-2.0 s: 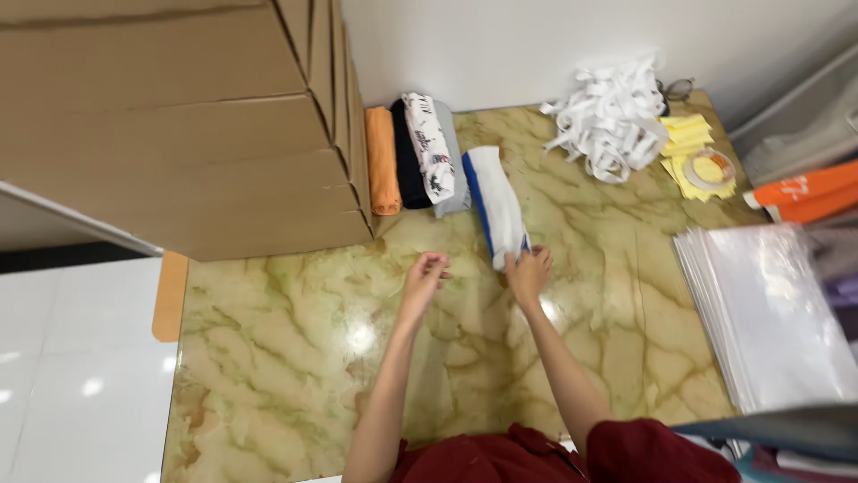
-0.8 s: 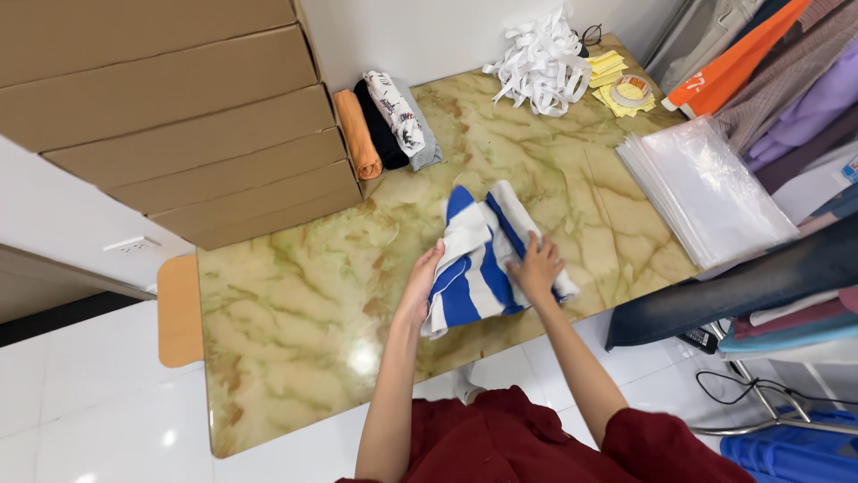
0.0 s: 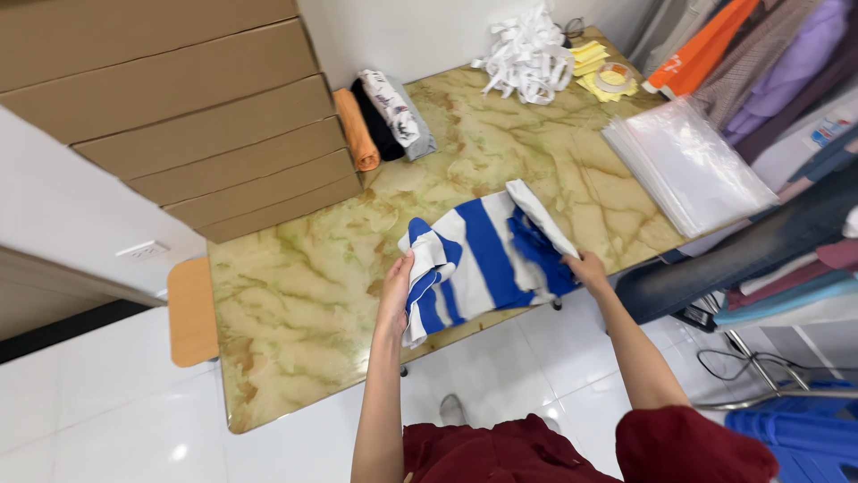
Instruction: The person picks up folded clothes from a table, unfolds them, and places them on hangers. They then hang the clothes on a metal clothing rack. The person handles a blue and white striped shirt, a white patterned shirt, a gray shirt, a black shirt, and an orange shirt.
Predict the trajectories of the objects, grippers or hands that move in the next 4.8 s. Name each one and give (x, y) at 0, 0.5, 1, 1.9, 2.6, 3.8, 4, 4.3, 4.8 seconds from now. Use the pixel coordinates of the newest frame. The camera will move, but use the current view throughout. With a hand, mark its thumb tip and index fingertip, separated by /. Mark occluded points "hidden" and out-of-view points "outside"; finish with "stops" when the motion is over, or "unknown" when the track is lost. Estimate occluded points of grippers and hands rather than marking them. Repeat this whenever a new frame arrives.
blue and white striped shirt: (483, 262) (702, 293) outside outside outside outside outside outside outside
left hand: (414, 251)/(423, 257) (573, 261)/(546, 251) outside outside outside outside outside outside outside
right hand: (556, 257)/(566, 257) (830, 317)/(810, 296) outside outside outside outside outside outside outside

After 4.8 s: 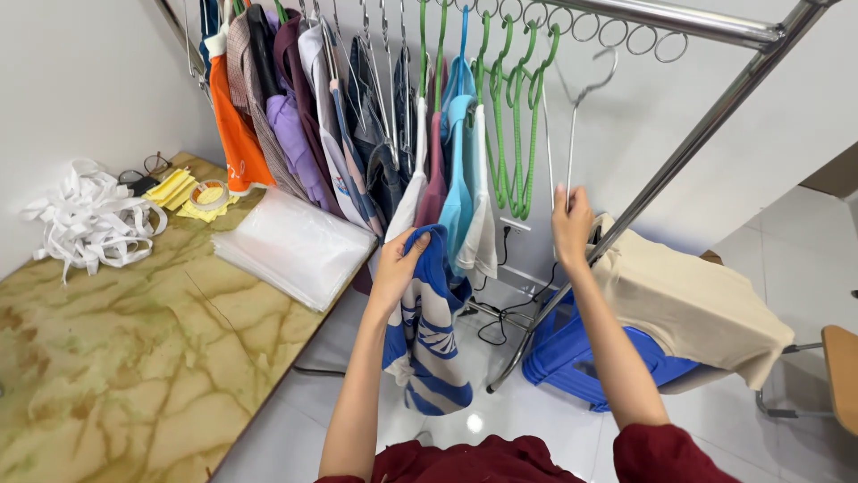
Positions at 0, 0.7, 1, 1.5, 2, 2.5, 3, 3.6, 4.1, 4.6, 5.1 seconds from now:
blue and white striped shirt: (429, 322) (491, 351) (487, 351) (492, 374) (495, 366) (496, 346) (516, 363) (481, 360) (485, 372) (597, 393) (638, 384)
silver metal hanger: (566, 141) (575, 235) (597, 250) (577, 267) (518, 285) (527, 286) (527, 308) (482, 295) (501, 309) (596, 317) (608, 274)
left hand: (429, 231)/(433, 253) (480, 270)/(485, 285) (483, 272)/(486, 284) (501, 291)/(505, 296) (399, 304)/(411, 307) (388, 296)/(401, 308) (469, 328)/(462, 321) (434, 305)/(427, 302) (442, 314)/(436, 308) (529, 302)/(523, 294) (548, 285)/(545, 279)
right hand: (563, 187)/(562, 202) (574, 252)/(581, 254) (635, 242)/(607, 259) (572, 255)/(572, 295) (547, 269)/(562, 291) (558, 271)/(576, 294) (520, 306)/(526, 302) (604, 333)/(581, 302) (583, 336)/(592, 339) (670, 349)/(690, 364) (649, 311)/(642, 307)

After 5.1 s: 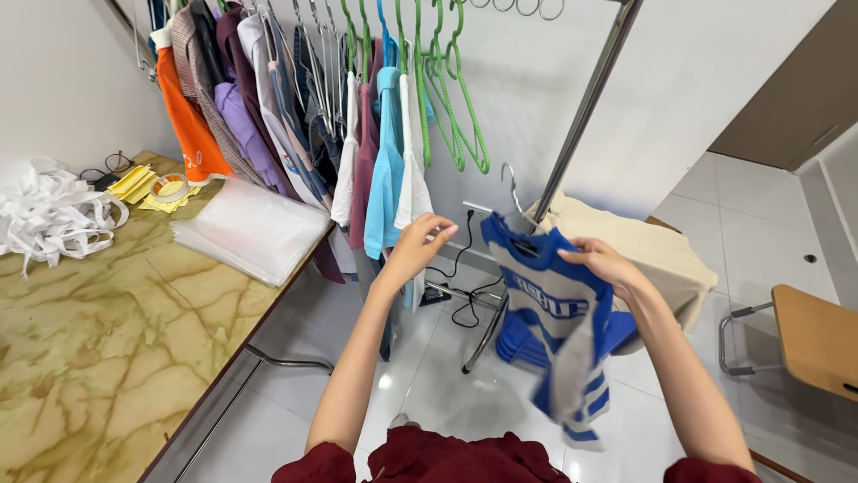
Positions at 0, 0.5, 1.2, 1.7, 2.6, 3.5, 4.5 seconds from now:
blue and white striped shirt: (556, 322) (504, 214) (475, 210) (485, 195) stops
silver metal hanger: (519, 221) (505, 97) (477, 73) (468, 80) stops
left hand: (457, 229)/(457, 227) (415, 200)/(422, 206) (383, 200)/(395, 208) (250, 235)/(268, 234) outside outside outside
right hand: (557, 252)/(556, 252) (515, 153)/(517, 149) (495, 139)/(507, 123) (430, 152)/(429, 147) outside outside outside

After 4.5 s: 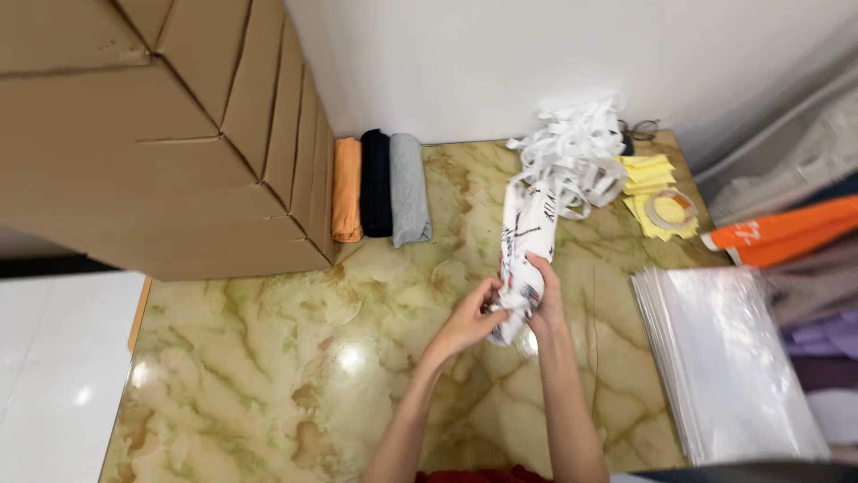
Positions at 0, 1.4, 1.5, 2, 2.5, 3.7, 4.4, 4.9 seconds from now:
white patterned shirt: (526, 255) outside outside outside outside outside outside outside
left hand: (512, 314)/(508, 291) (448, 433)/(462, 412) (480, 443)/(480, 443) outside outside outside outside outside
right hand: (524, 247)/(510, 251) outside outside outside outside outside outside outside

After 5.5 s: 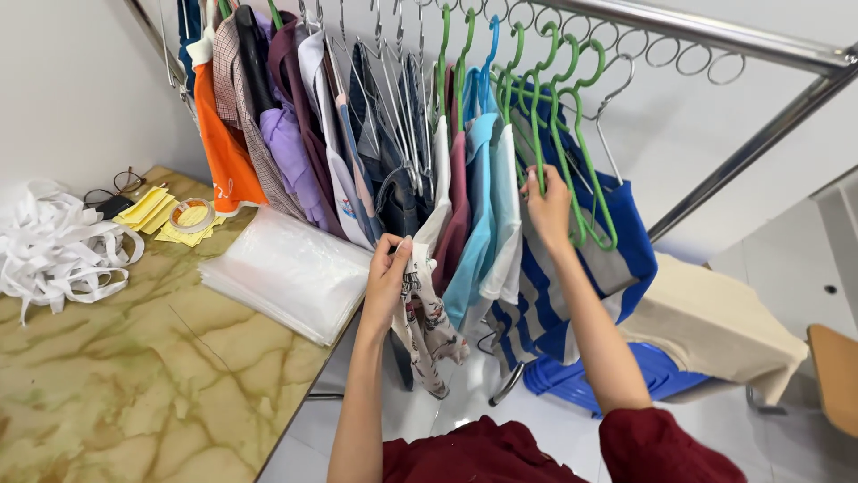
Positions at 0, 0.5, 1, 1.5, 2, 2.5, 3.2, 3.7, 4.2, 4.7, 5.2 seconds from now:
white patterned shirt: (426, 319) (429, 325) (412, 350) (323, 416) outside outside outside outside (296, 475) (305, 466) (274, 481)
green plastic hanger: (539, 134) (544, 201) (549, 200) (485, 247) (403, 344) (346, 376) (315, 384) (286, 401) (291, 405) (287, 414) (310, 387)
left hand: (406, 242)/(410, 253) (425, 247)/(427, 255) (395, 269)/(396, 273) (332, 319)/(333, 323) (247, 393)/(252, 393) (205, 432)/(221, 423) outside/(187, 462) (188, 482)/(225, 452) (203, 479)/(254, 446) (222, 450)/(254, 427) (160, 474)/(165, 453)
right hand: (533, 173)/(528, 169) (541, 259)/(545, 270) (557, 241)/(530, 253) (478, 274)/(458, 294) (396, 349)/(372, 377) (364, 385)/(336, 414) (326, 400)/(341, 410) (295, 415)/(316, 414) (301, 416)/(322, 413) (301, 426)/(324, 421) (325, 403)/(339, 405)

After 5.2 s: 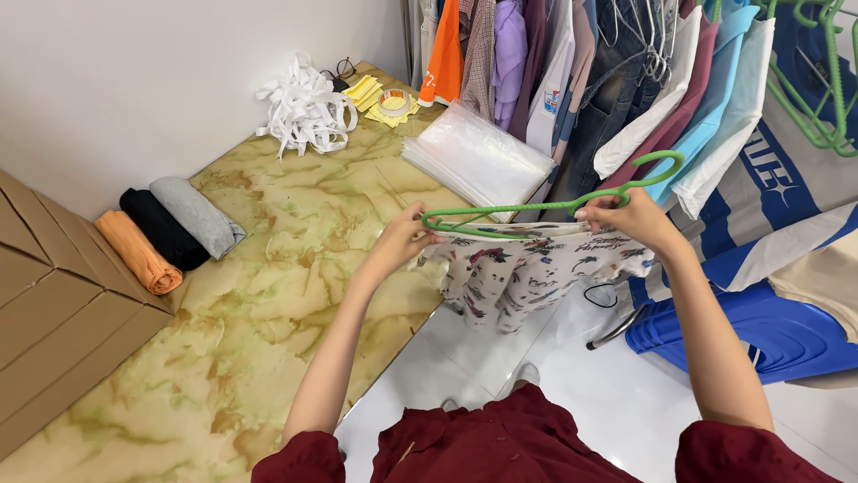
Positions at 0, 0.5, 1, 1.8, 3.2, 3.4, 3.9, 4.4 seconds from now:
white patterned shirt: (523, 268) (522, 273) (506, 278) (721, 323) (793, 128) (755, 124) (759, 122) (847, 125)
green plastic hanger: (556, 211) (561, 221) (549, 212) (721, 236) outside outside outside outside
left hand: (442, 242)/(440, 233) (434, 231)/(435, 228) (460, 255)/(460, 243) (635, 216)/(634, 212) (741, 114)/(717, 96) (720, 113)/(706, 107) (737, 113)/(727, 103) (646, 172)/(644, 174)
right hand: (577, 218)/(584, 225) (568, 236)/(581, 247) (560, 219)/(562, 219) (807, 297)/(797, 302) (828, 53)/(852, 11) (781, 61)/(810, 23) (739, 129)/(772, 90) outside

